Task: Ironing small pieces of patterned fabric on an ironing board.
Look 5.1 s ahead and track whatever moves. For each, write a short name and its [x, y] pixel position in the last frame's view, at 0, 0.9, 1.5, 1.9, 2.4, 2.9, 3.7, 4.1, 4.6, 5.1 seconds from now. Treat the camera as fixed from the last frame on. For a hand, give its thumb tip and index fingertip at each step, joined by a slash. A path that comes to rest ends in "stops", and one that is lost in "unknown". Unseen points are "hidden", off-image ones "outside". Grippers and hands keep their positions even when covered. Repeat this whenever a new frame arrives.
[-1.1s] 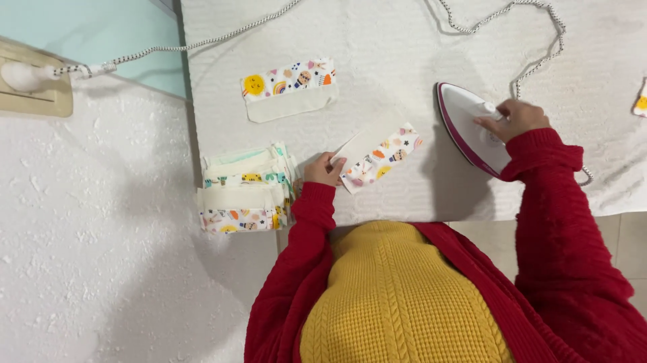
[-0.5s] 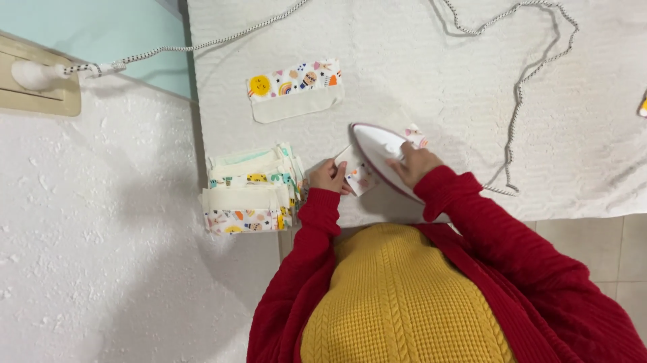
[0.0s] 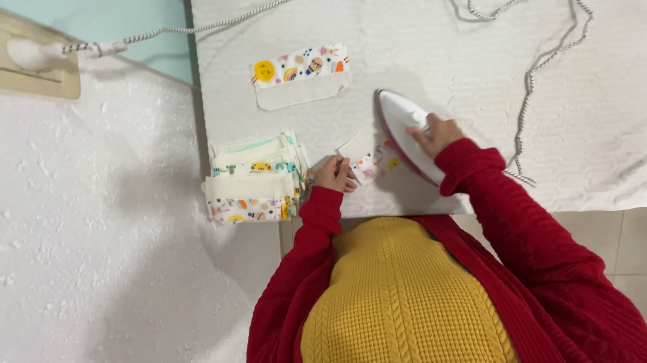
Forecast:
white and magenta iron: [414, 135] [412, 135] [499, 117] [507, 108] stops
patterned fabric piece with cream strip: [374, 153] [374, 153] [392, 142] [391, 142] [410, 171] [381, 141] [381, 138] [386, 144] [388, 149] [386, 150]
left hand: [348, 161]/[348, 166] [345, 180]/[346, 180] [389, 121]/[385, 105] [388, 124]/[384, 120] [392, 159]/[389, 126] [372, 103]/[368, 96] [365, 125]/[357, 122] [372, 180]/[366, 174] [370, 125]/[363, 121] [365, 113]/[364, 106]
right hand: [408, 128]/[427, 131] [405, 133]/[423, 131] [497, 104]/[519, 108] [411, 123]/[431, 93] [416, 148]/[411, 139] [389, 107]/[388, 102] [397, 121]/[410, 94] [403, 179]/[406, 153] [396, 120]/[413, 88] [402, 107]/[401, 99]

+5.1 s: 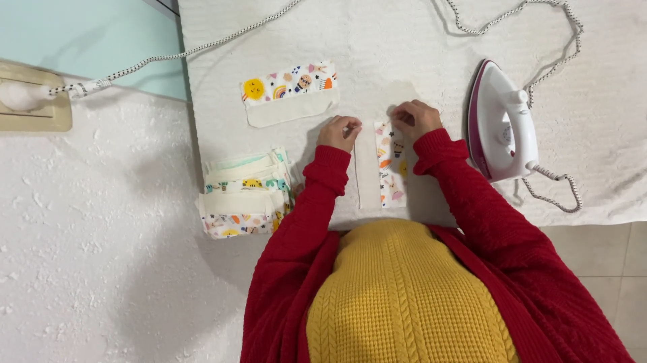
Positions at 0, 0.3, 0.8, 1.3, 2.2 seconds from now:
left hand: [358, 129]/[357, 123] [357, 130]/[357, 128] [352, 133]/[356, 129] [350, 135]/[356, 130] [390, 158]/[384, 125]
right hand: [396, 123]/[395, 115] [398, 123]/[398, 119] [398, 123]/[399, 121] [396, 124]/[399, 123] [418, 120]/[414, 119]

